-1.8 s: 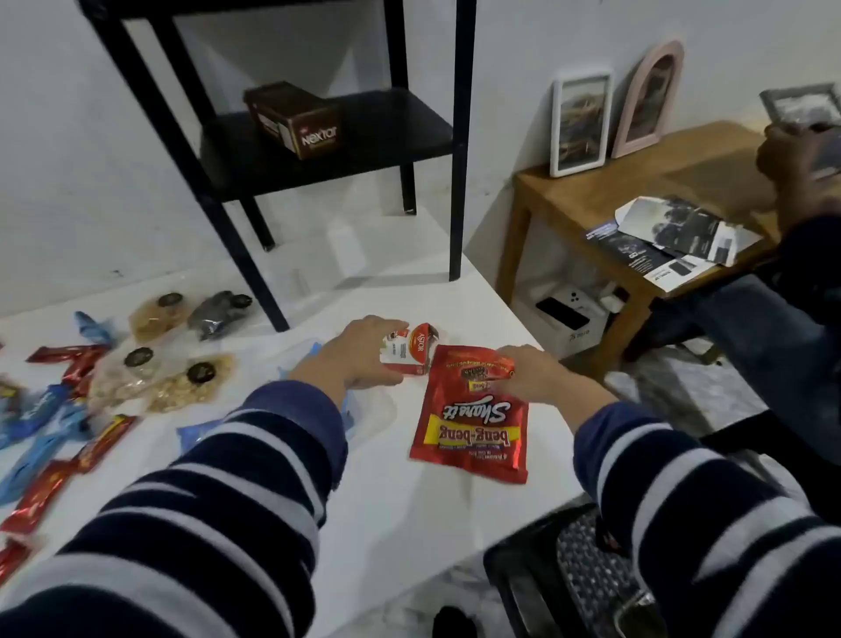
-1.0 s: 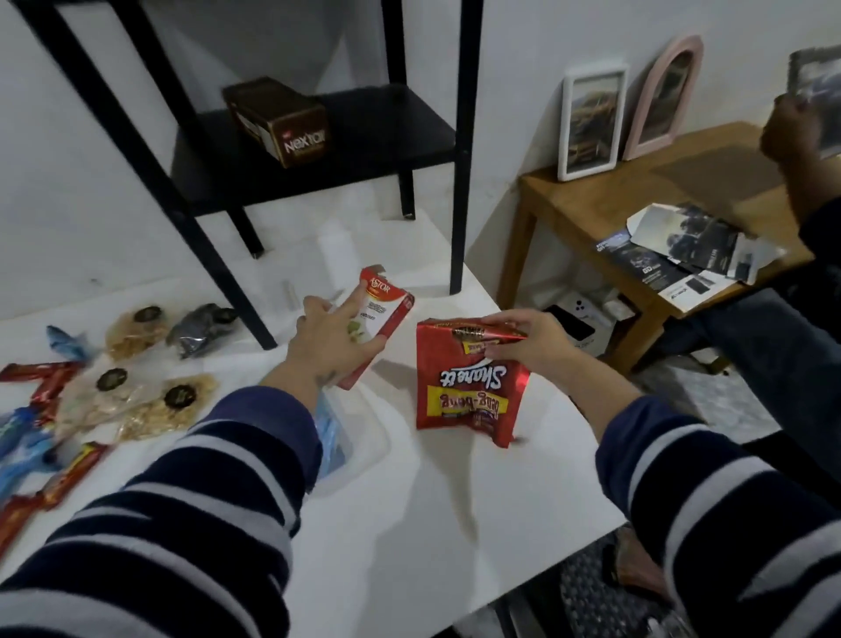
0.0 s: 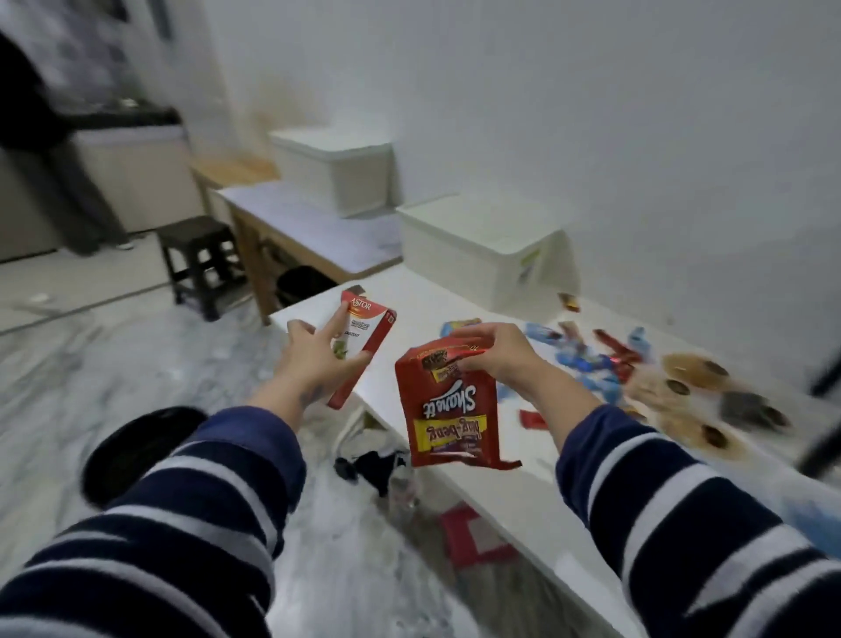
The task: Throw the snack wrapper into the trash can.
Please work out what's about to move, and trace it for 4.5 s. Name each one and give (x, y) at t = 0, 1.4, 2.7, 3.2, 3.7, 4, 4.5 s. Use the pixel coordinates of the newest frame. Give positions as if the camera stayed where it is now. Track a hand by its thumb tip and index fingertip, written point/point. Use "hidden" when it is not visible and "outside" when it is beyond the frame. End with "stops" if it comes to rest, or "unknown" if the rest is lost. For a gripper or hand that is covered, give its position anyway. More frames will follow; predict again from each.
red and white Astor box: (359, 342) (97, 427) hidden hidden hidden hidden hidden
red Beng-Beng pouch with torn strip: (448, 404) (147, 416) hidden hidden hidden hidden hidden
left hand: (371, 348)/(342, 297) (108, 414)/(76, 425) (167, 296)/(167, 292) (340, 269)/(350, 262) (639, 322)/(639, 314) outside outside
right hand: (460, 371)/(451, 337) (155, 402)/(156, 386) (192, 290)/(207, 283) (375, 275)/(395, 271) (699, 355)/(723, 352) outside outside

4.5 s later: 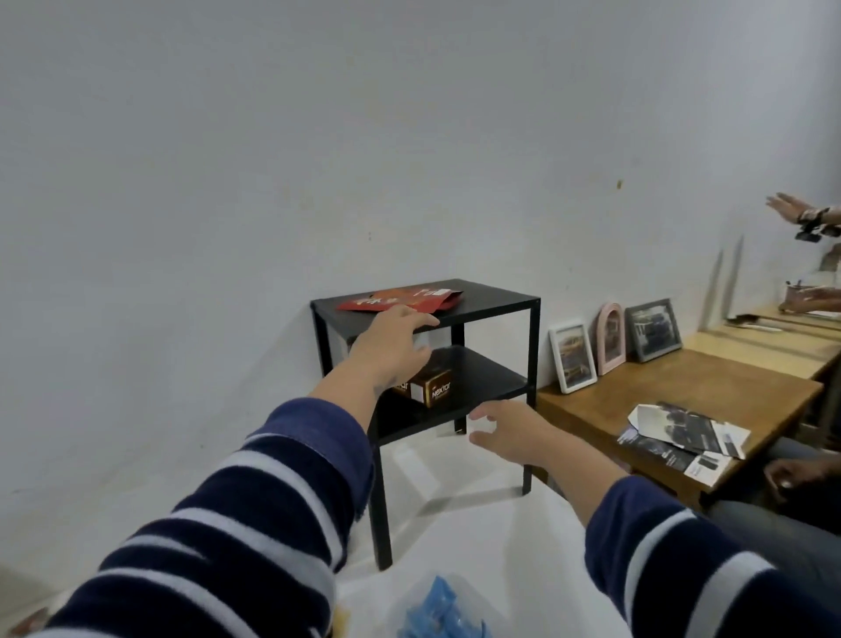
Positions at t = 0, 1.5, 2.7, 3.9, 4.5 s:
red Beng-Beng pouch: (399, 300) outside hidden hidden hidden
brown Nextar box: (426, 383) (372, 497) hidden hidden hidden
left hand: (432, 342)/(441, 315) outside unknown
right hand: (469, 434)/(467, 411) (403, 543)/(398, 481) unknown

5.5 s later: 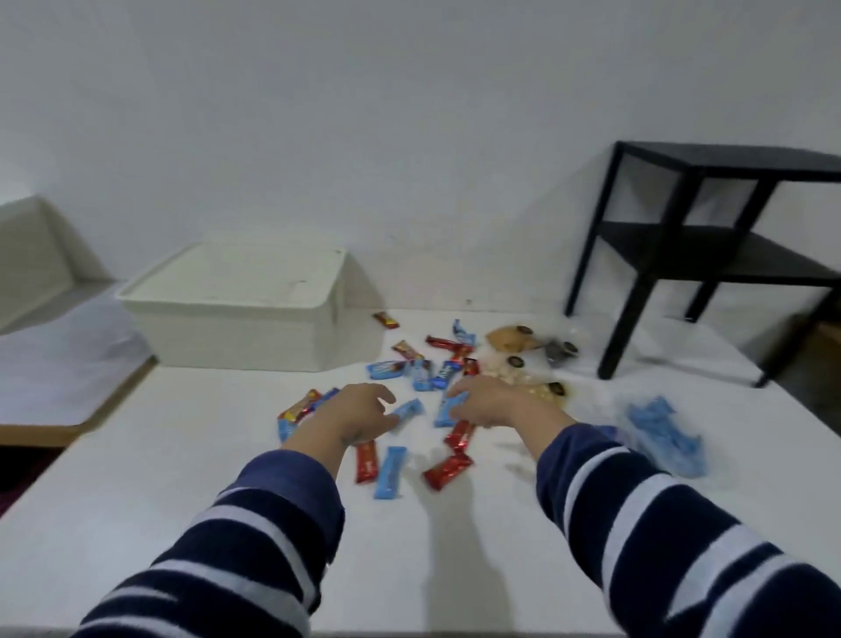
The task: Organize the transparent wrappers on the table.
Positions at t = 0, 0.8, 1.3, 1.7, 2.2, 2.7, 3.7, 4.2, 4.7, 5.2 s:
left hand: (399, 416)/(395, 402) (512, 380)/(505, 348) (516, 383)/(509, 349) (507, 397)/(500, 354) (505, 400)/(498, 356) (507, 400)/(500, 356) (509, 398)/(507, 356) (508, 400)/(506, 358) (509, 394)/(497, 355) (508, 337)/(502, 351)
right hand: (448, 409)/(445, 394) (557, 375)/(557, 387) (556, 378)/(551, 379) (547, 371)/(551, 380) (540, 363)/(536, 367) (532, 356)/(529, 358) (533, 350)/(531, 349) (530, 344)/(527, 344) (544, 366)/(536, 368) (531, 356)/(522, 351)

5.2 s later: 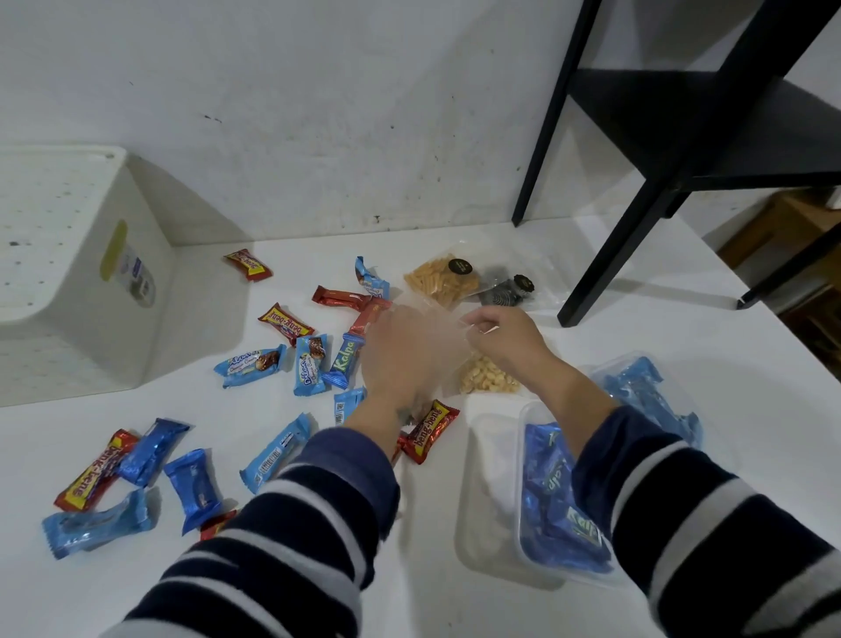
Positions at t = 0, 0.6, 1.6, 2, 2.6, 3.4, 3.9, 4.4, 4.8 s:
clear bag of pastel round snacks: (427, 362) (424, 386) (362, 267) (295, 225) stops
clear bag of orange stick snacks: (444, 279) (444, 279) (444, 279) (444, 279) (444, 279) (444, 290) (433, 337) (436, 352) (435, 352)
left hand: (433, 310)/(425, 326) (428, 317)/(435, 331) (344, 279)/(330, 223) (286, 238)/(267, 195) (363, 262)/(352, 229) (439, 311)/(425, 264) (424, 362)/(408, 309) (425, 378)/(408, 323) (422, 380)/(409, 325)
right hand: (471, 331)/(457, 322) (455, 319)/(449, 329) (386, 250)/(371, 189) (319, 218)/(294, 164) (382, 240)/(366, 233) (510, 260)/(507, 267) (498, 296)/(496, 301) (487, 308)/(490, 320) (480, 299)/(477, 303)

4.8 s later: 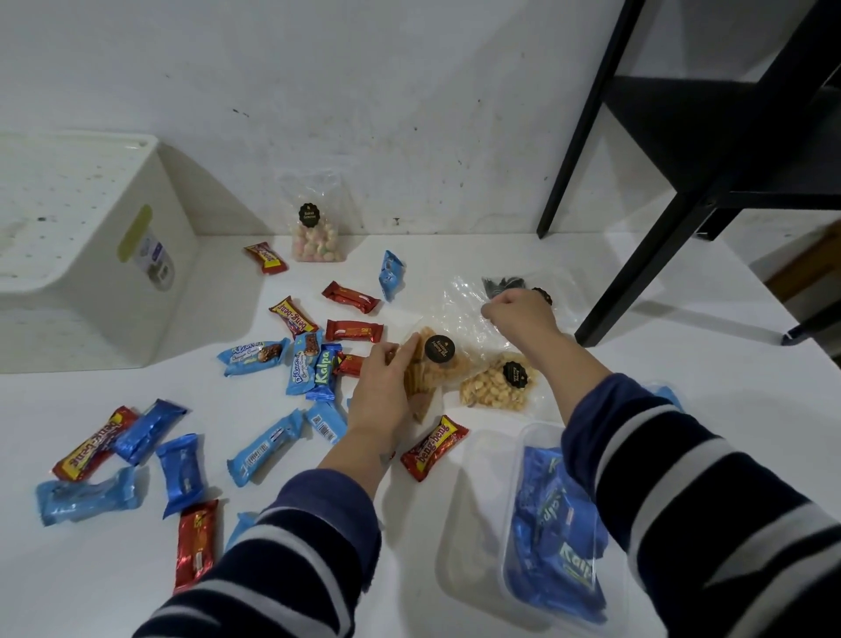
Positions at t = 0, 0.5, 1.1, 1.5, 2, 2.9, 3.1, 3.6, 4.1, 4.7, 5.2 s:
clear bag of orange stick snacks: (435, 362) (436, 362) (437, 363) (436, 364) (437, 361) (436, 378) (435, 373) (420, 355) (417, 311) (365, 215) (372, 221)
left hand: (419, 390)/(411, 332) (421, 392)/(412, 330) (422, 393)/(414, 331) (419, 394)/(413, 332) (423, 392)/(410, 331) (447, 301)/(452, 312) (446, 305)/(454, 317) (398, 370)/(408, 320) (414, 331)/(404, 277) (353, 234)/(350, 191) (392, 253)/(389, 221)
right hand: (485, 311)/(482, 315) (478, 299)/(474, 301) (470, 289)/(468, 289) (463, 286)/(461, 287) (486, 305)/(488, 299) (482, 325)/(464, 318) (474, 310)/(470, 319) (466, 285)/(459, 291) (434, 308)/(436, 255) (380, 213)/(377, 168) (423, 243)/(414, 220)

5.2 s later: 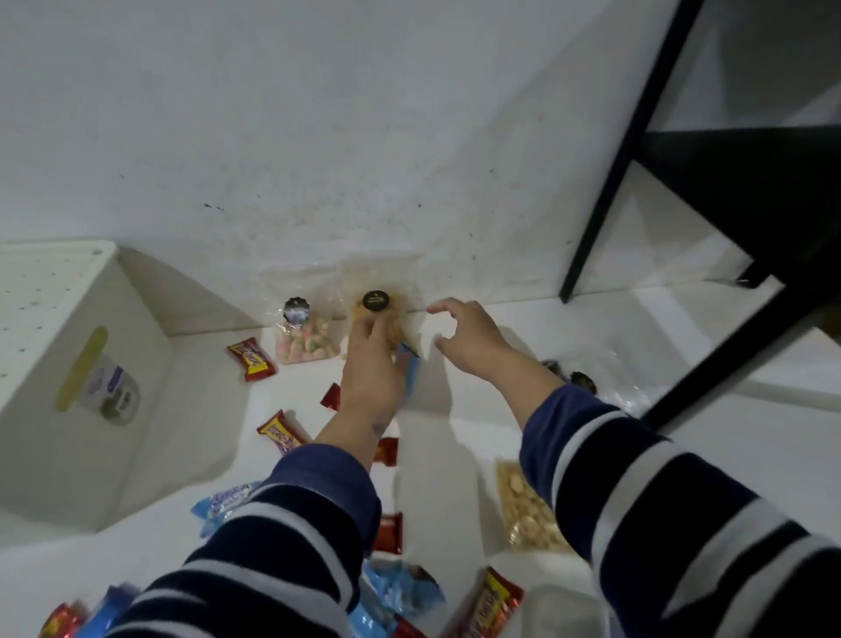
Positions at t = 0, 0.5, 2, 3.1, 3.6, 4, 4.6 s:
clear bag of yellow nuts: (531, 506) (562, 507) (499, 485) (499, 493) (498, 494) (498, 495) (503, 502)
left hand: (405, 350)/(398, 311) (580, 535)/(558, 456) (509, 519)/(469, 432) (498, 530)/(473, 442) (499, 531)/(474, 442) (497, 534)/(475, 446) (498, 543)/(484, 452)
right hand: (441, 335)/(428, 307) (637, 472)/(621, 461) (574, 450)/(565, 446) (539, 443)/(535, 448) (535, 439)/(531, 446) (527, 432)/(523, 432) (521, 434)/(517, 432)

